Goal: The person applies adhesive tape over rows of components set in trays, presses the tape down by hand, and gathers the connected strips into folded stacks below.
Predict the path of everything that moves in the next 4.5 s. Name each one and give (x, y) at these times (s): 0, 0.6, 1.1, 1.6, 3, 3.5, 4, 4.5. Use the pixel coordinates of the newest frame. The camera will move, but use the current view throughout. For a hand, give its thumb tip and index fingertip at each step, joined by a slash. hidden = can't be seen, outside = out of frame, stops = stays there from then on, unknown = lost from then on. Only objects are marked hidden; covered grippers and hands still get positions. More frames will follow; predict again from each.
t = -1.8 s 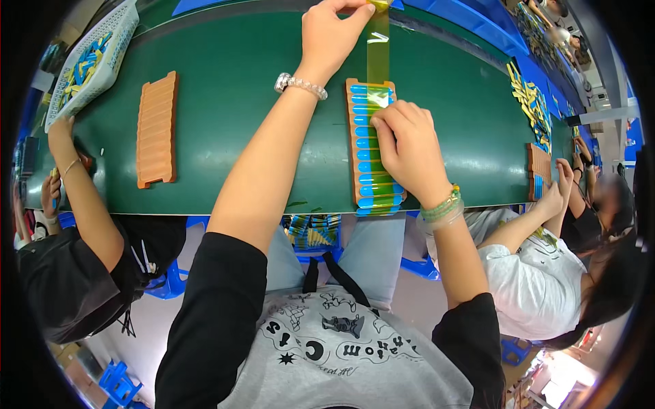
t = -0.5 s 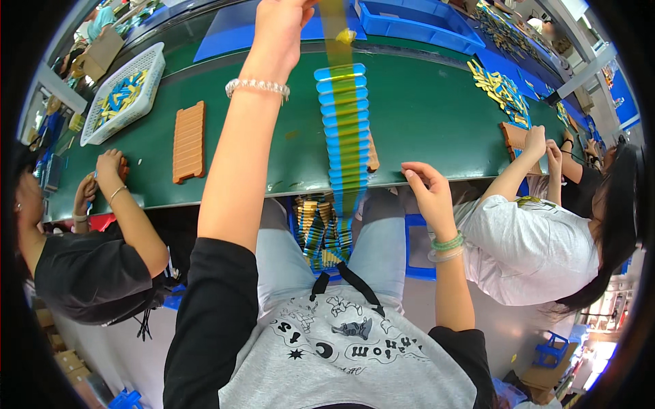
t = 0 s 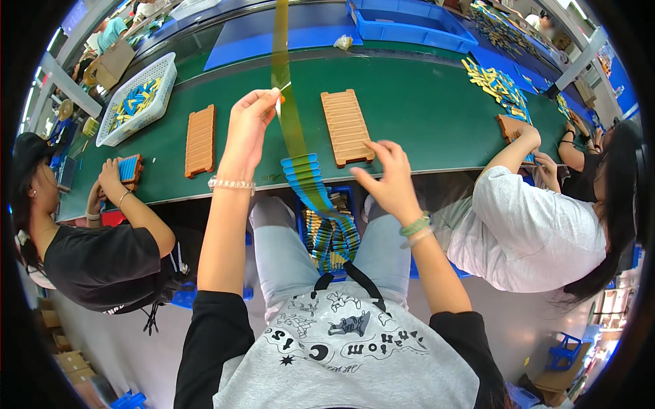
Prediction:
yellow tape strip with blue components: (302, 169) (309, 171) (313, 174) (330, 177) (384, 173) (371, 206) (352, 203) (351, 204)
orange grooved tray: (346, 127) (441, 97) (450, 93) stops
left hand: (275, 90)/(277, 95) (290, 93)/(293, 98) (301, 97)/(304, 100) (287, 158)/(287, 140) (323, 243)/(331, 237) (327, 252)/(327, 247) (331, 258)/(323, 247) (315, 250)/(314, 243)
right hand: (359, 170)/(369, 147) (424, 113)/(440, 105) (333, 155)/(333, 142) (328, 160)/(329, 169) (376, 151)/(371, 158) (368, 196)/(363, 198) (350, 193)/(346, 196) (349, 196)/(347, 199)

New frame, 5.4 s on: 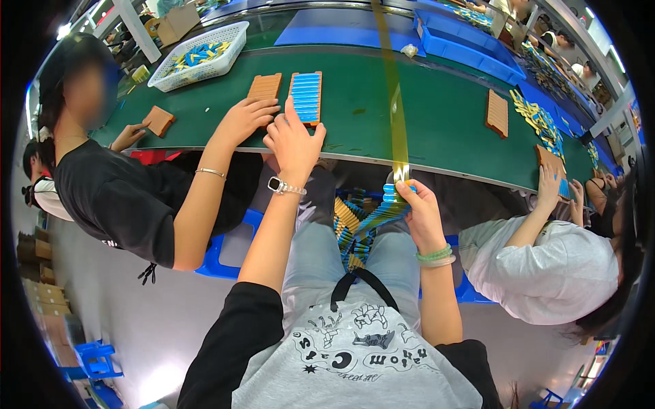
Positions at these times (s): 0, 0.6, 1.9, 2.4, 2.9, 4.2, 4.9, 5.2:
yellow tape strip with blue components: (394, 199) (400, 200) (388, 180) (384, 180) (383, 177) (383, 177) (382, 152) (380, 146)
orange grooved tray: (305, 98) (373, 130) (384, 136) stops
left hand: (322, 126)/(289, 98) (384, 175)/(363, 136) (371, 50)/(372, 52) (367, 51)/(370, 54) (368, 50)/(370, 54) (367, 50)/(369, 55) (371, 55)/(373, 58) (371, 54)/(374, 57)
right hand: (401, 182)/(397, 187) (407, 184)/(403, 187) (390, 177)/(391, 169) (389, 179)/(390, 168) (389, 179)/(389, 170) (387, 176)/(387, 166) (389, 161)/(389, 155) (388, 151)/(388, 148)

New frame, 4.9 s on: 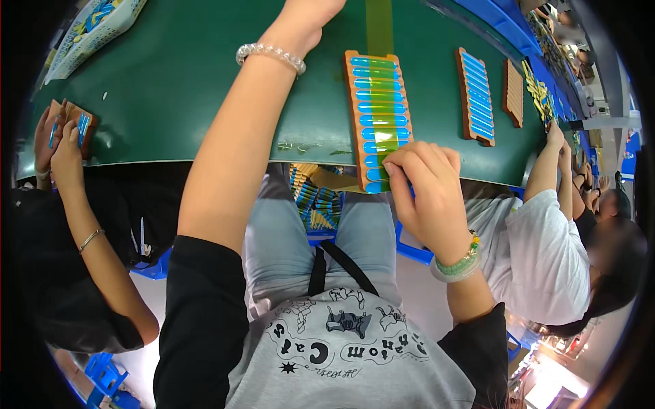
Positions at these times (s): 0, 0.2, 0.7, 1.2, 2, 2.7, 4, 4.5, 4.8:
yellow tape strip with blue components: (382, 153) (378, 143) (375, 120) (370, 110) (372, 107) (367, 88) (406, 283) (458, 302) (455, 283)
orange grooved tray: (380, 115) (380, 115) (380, 115) (380, 115) (380, 115) (380, 115) (210, 35) (215, 51) (215, 51)
orange grooved tray: (476, 96) (476, 96) (476, 96) (476, 96) (476, 96) (476, 96) (476, 96) (473, 91) (458, 103)
left hand: outside outside outside outside outside outside (241, 53)/(252, 25) (474, 112)/(496, 120) (449, 127)/(471, 129)
right hand: (392, 171)/(396, 166) (393, 154)/(394, 151) (381, 96)/(383, 98) (371, 56)/(372, 59) (363, 16)/(364, 18) (400, 2)/(384, 7) (425, 270)/(411, 267) (483, 286)/(464, 283) (473, 269)/(458, 267)

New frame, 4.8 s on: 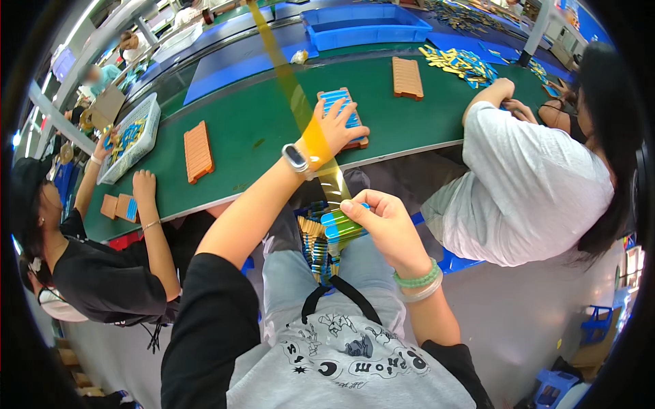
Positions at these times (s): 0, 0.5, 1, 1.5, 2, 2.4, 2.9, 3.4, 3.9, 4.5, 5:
yellow tape strip with blue components: (343, 223) (341, 229) (330, 229) (315, 187) (312, 184) (310, 181) (310, 178) (305, 170) (305, 157) (305, 153) (314, 150)
orange grooved tray: (343, 118) (304, 141) stops
left hand: (348, 137)/(364, 127) (285, 133)/(293, 116) (287, 74)/(288, 77) (281, 57)/(280, 57) (277, 62)/(272, 61) (275, 62)/(269, 62) (275, 62)/(269, 60) (274, 62)/(268, 59) (285, 68)/(274, 56) (287, 69)/(279, 58) (294, 73)/(290, 75)
right hand: (345, 203)/(342, 211) (345, 211)/(345, 220) (334, 215)/(335, 223) (322, 178)/(325, 185) (320, 181)/(321, 166) (317, 181)/(317, 170) (319, 180)/(318, 169) (319, 192)/(318, 171) (314, 162)/(310, 158) (304, 135)/(305, 135) (293, 109)/(295, 110)

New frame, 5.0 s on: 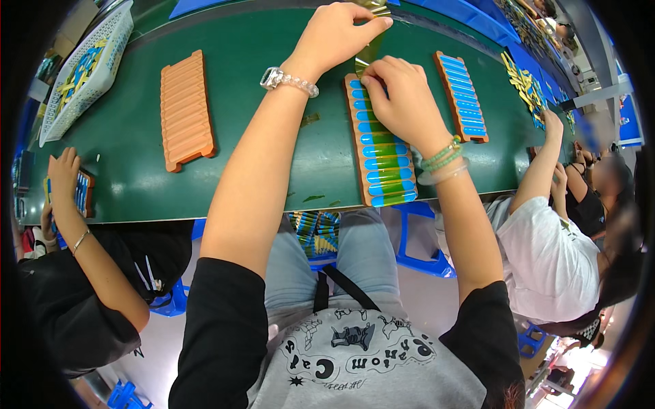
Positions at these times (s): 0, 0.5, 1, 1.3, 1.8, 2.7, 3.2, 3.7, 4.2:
yellow tape strip with blue components: (383, 151) (383, 137) (346, 138) (340, 140) (346, 149) (357, 149) (351, 148) (380, 169) (393, 243)
orange grooved tray: (380, 139) (380, 139) (394, 158) (436, 157) (487, 157) (498, 151) stops
orange grooved tray: (462, 97) (462, 97) (462, 97) (462, 97) (462, 97) (446, 92) (374, 128) stops
left hand: (392, 26)/(371, 20) outside outside outside outside outside outside (371, 27)/(387, 33) (385, 49)/(378, 42)
right hand: (371, 79)/(371, 80) (420, 75)/(419, 69) (372, 137)/(382, 82) (438, 183)/(418, 128) (482, 186)/(469, 159) (438, 123)/(468, 88) (388, 101)/(377, 99) (406, 139)/(393, 139) (411, 237)/(407, 235)

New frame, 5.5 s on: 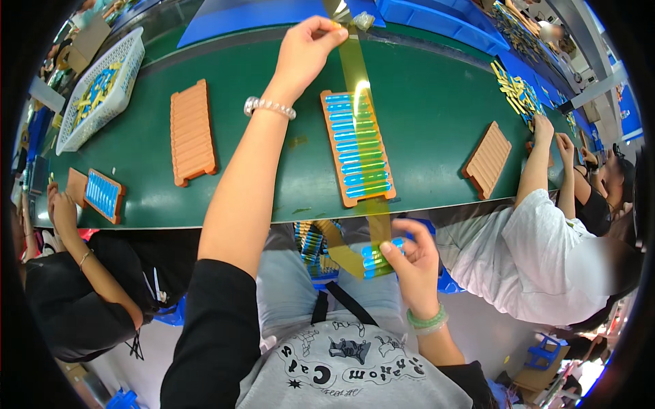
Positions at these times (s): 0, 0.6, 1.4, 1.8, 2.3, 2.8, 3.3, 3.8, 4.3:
yellow tape strip with blue components: (379, 258) (377, 229) (375, 217) (376, 230) (379, 221) (376, 216) (376, 214) (366, 184) (358, 167)
left hand: (343, 34)/(339, 34) (357, 27)/(344, 2) (341, 34)/outside (349, 34)/outside (345, 34)/outside (340, 36)/outside (340, 36)/outside (342, 35)/outside (343, 33)/outside
right hand: (381, 246)/(381, 239) (384, 217)/(384, 203) (378, 206)/(374, 184) (377, 217)/(381, 184) (382, 210)/(386, 185) (377, 205)/(373, 189) (376, 202)/(371, 187) (369, 211)/(372, 194) (365, 169)/(366, 165)

